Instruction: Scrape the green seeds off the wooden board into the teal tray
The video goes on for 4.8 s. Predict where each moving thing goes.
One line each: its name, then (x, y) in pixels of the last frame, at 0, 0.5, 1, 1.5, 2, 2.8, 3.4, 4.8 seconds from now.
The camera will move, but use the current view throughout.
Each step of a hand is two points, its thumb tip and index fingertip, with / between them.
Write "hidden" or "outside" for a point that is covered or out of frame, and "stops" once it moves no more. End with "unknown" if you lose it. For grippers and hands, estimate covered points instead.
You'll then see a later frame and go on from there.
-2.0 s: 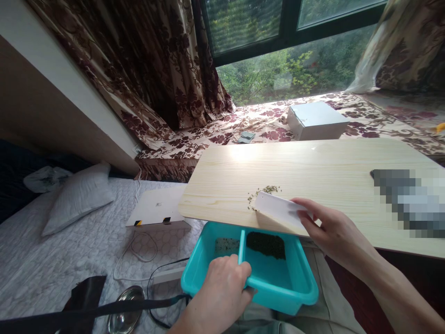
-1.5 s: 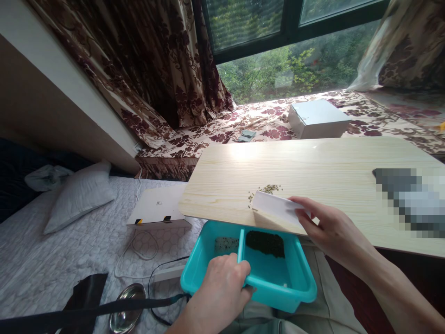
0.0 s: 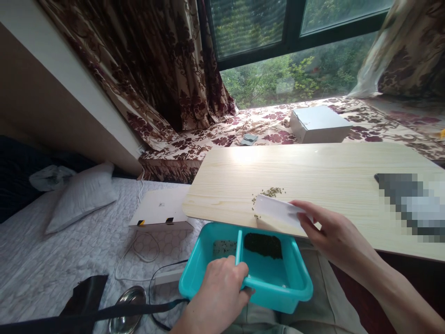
white plastic scraper: (280, 212) (271, 208) (278, 214) (282, 217) (283, 219) (276, 213) (278, 227) (292, 190)
left hand: (245, 289)/(242, 286) (241, 287)/(239, 284) (239, 286)/(238, 282) (240, 285)/(238, 282) (240, 285)/(237, 282) (238, 283)/(235, 282) (239, 284)/(236, 283) (243, 305)/(242, 293)
right hand: (299, 213)/(285, 205) (291, 208)/(277, 202) (298, 214)/(285, 208) (304, 215)/(291, 210) (305, 219)/(292, 212) (294, 213)/(282, 206) (300, 223)/(287, 218) (313, 193)/(302, 188)

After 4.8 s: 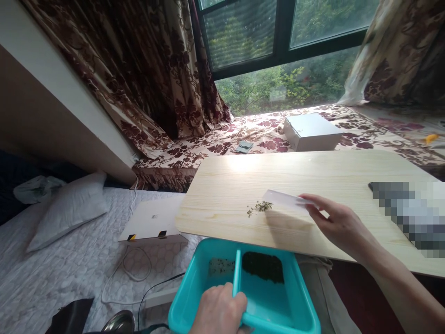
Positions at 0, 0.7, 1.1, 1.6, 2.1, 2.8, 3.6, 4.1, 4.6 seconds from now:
white plastic scraper: (286, 200) (287, 215) (296, 225) (296, 227) (295, 230) (303, 236) (296, 231) (305, 242) (301, 242)
green seeds: (260, 207) (264, 209) (266, 213) stops
left hand: (239, 331)/(238, 316) (243, 322)/(241, 312) (249, 323)/(245, 315) (249, 322)/(245, 317) (249, 324)/(245, 317) (248, 322)/(246, 316) stops
right hand: (308, 204)/(297, 198) (310, 218)/(297, 213) (323, 228)/(306, 223) (324, 232)/(307, 227) (325, 235)/(308, 230) (331, 239)/(315, 234) (324, 234)/(308, 229) (333, 243)/(318, 237) (329, 243)/(313, 237)

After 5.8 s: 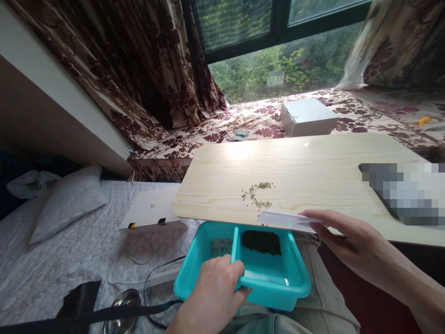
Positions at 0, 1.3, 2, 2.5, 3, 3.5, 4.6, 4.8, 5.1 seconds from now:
teal two-compartment tray: (242, 263) (253, 268) (285, 281) (248, 269) (249, 269) (250, 268) (239, 265) (260, 270) (284, 278)
white plastic scraper: (286, 222) (294, 221) (300, 225) (292, 218) (286, 215) (287, 212) (286, 223) (298, 215) (289, 213)
left hand: (241, 288)/(237, 284) (252, 294)/(248, 290) (283, 316)/(276, 305) (246, 295)/(241, 291) (246, 294)/(242, 290) (248, 294)/(243, 289) (240, 289)/(236, 286) (259, 292)/(254, 290) (285, 302)/(277, 293)
right hand: (315, 222)/(299, 216) (320, 225)/(305, 216) (325, 226)/(309, 220) (317, 219)/(303, 213) (308, 215)/(295, 210) (310, 211)/(296, 204) (309, 221)/(295, 215) (323, 217)/(310, 209) (310, 214)/(297, 208)

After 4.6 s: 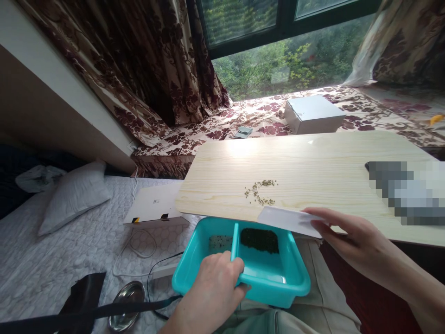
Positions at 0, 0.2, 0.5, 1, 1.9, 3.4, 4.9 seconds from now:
teal two-compartment tray: (241, 261) (262, 266) (286, 275) (267, 271) (245, 263) stops
white plastic scraper: (289, 221) (302, 213) (293, 211) (300, 199) (300, 210) (309, 221) (301, 216)
left hand: (242, 284)/(238, 281) (261, 287)/(255, 285) (286, 298)/(278, 289) (264, 300)/(258, 292) (242, 288)/(239, 285) stops
right hand: (313, 219)/(298, 212) (327, 215)/(314, 207) (314, 212)/(300, 206) (323, 206)/(310, 199) (323, 211)/(308, 204) (335, 220)/(319, 212) (323, 216)/(309, 208)

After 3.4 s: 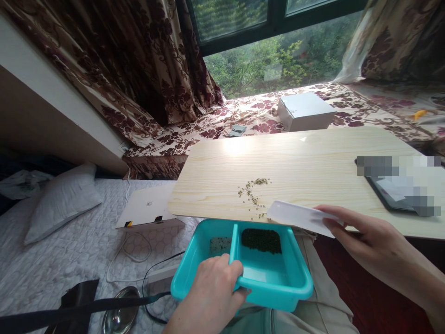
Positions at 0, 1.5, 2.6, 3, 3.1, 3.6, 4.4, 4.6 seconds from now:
teal two-compartment tray: (241, 263) (240, 263) (232, 260) (229, 261) (229, 261) (282, 277) (266, 273) (246, 268)
white plastic scraper: (301, 218) (293, 214) (278, 208) (275, 222) (287, 211) (302, 210) (291, 206) (285, 205)
left hand: (238, 288)/(235, 285) (237, 286)/(234, 285) (230, 284)/(227, 283) (227, 283)/(225, 283) (228, 283)/(226, 282) (279, 311)/(271, 299) (262, 303)/(257, 295) (244, 298)/(240, 293)
right hand: (326, 217)/(311, 209) (314, 213)/(301, 205) (296, 210)/(284, 204) (294, 216)/(281, 211) (305, 213)/(293, 207) (323, 212)/(310, 203) (312, 207)/(299, 200) (306, 206)/(294, 199)

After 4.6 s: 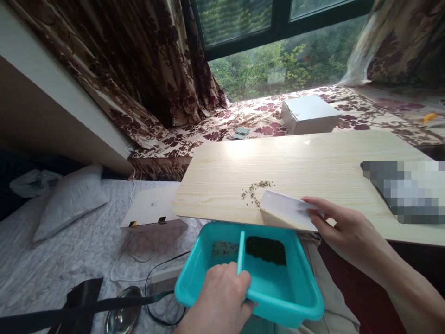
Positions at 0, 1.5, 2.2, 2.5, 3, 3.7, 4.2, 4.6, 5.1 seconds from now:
teal two-compartment tray: (249, 272) (247, 266) (245, 266) stops
white plastic scraper: (289, 209) (304, 216) (300, 213) (298, 215) (294, 214) (292, 216) (287, 214) (285, 214) (292, 211)
left hand: (247, 301)/(243, 296) (242, 294)/(239, 289) (242, 294)/(239, 288) (242, 293)/(239, 287) stops
right hand: (311, 210)/(298, 202) (327, 217)/(313, 209) (319, 213)/(305, 204) (318, 213)/(305, 205) (313, 213)/(300, 205) (310, 215)/(298, 206) (305, 211)/(293, 204) (305, 211)/(292, 204) (311, 211)/(298, 203)

